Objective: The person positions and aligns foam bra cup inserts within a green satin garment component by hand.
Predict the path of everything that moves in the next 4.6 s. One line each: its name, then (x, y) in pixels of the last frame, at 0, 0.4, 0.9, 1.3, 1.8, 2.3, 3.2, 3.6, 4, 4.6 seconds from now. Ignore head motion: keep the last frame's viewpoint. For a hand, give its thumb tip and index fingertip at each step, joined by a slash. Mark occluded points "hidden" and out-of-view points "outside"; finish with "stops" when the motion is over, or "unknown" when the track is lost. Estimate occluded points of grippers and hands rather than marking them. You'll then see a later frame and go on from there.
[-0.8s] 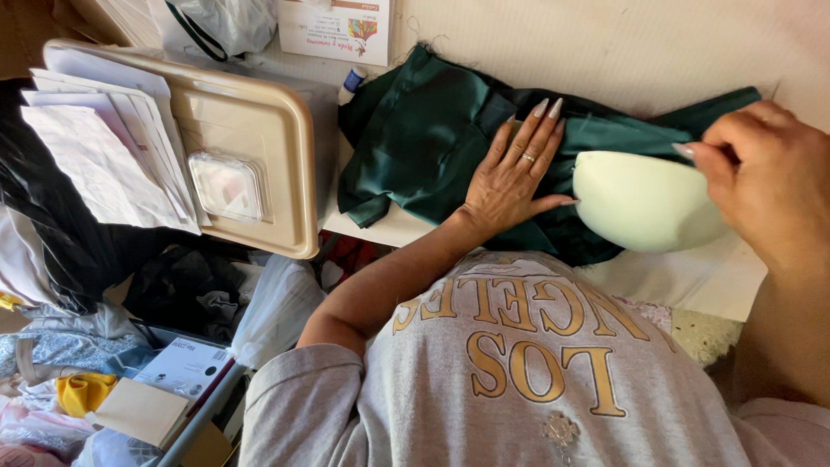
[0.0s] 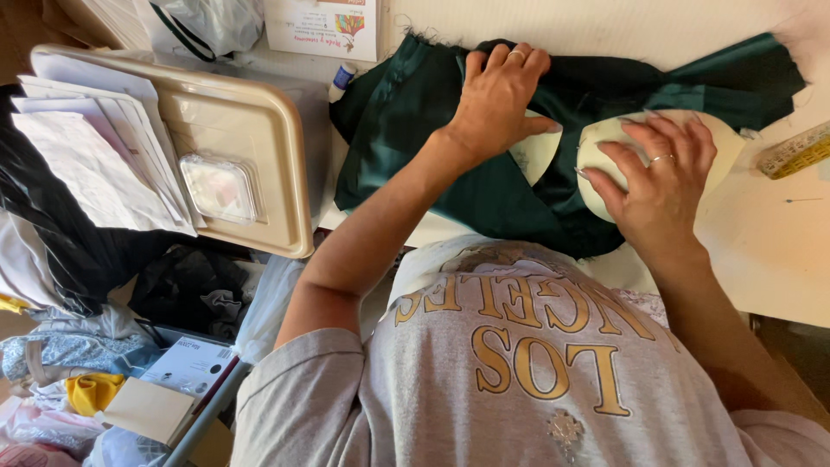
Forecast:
green satin garment: (551, 149) (558, 157) (563, 151) (564, 139) (573, 159) (567, 154) (562, 155) (562, 155) (562, 155) (564, 164)
cream foam bra cup: (532, 150) (532, 150) (524, 138) (531, 122) (535, 120) (538, 141) (536, 143) (536, 143) (536, 144) (525, 148)
left hand: (556, 130)/(542, 71) (544, 128)/(534, 83) (536, 221)/(555, 151) (548, 174)/(563, 137) (568, 129)/(584, 114) (564, 126)/(578, 75) (559, 125)/(575, 74) (560, 125)/(574, 74) (559, 126)/(575, 76) (654, 145)/(624, 135)
right hand: (581, 158)/(606, 147) (583, 143)/(602, 115) (607, 112)/(633, 90) (640, 96)/(672, 53) (595, 159)/(611, 130) (602, 150)/(633, 104) (600, 149)/(635, 121) (597, 148)/(634, 121) (599, 151)/(635, 122) (676, 217)/(679, 207)

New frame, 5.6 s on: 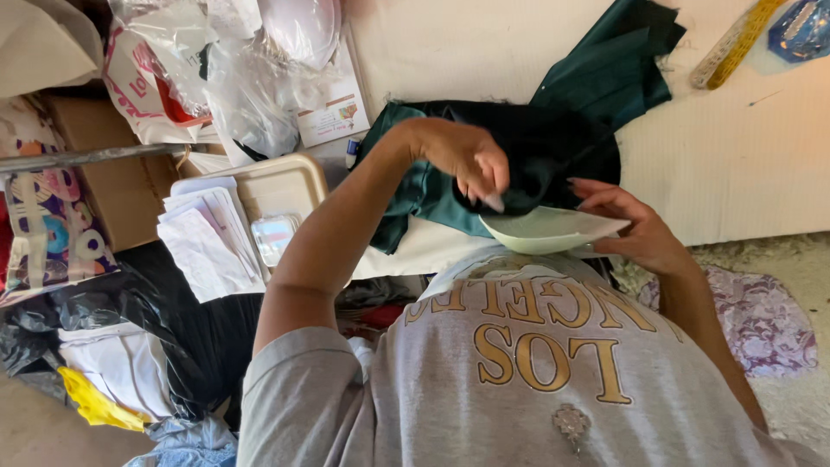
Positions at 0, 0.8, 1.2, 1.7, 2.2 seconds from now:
green satin garment: (519, 156) (517, 166) (519, 156) (515, 132) (507, 159)
cream foam bra cup: (551, 231) (594, 113) (594, 116) (556, 169) (525, 233)
left hand: (496, 204)/(496, 200) (566, 132)/(564, 94) (558, 102)/(526, 77) (551, 105)/(516, 116) (484, 143)/(490, 120)
right hand: (590, 250)/(582, 211) (608, 127)/(627, 91) (624, 104)/(644, 78) (616, 186)/(593, 153) (544, 260)/(540, 220)

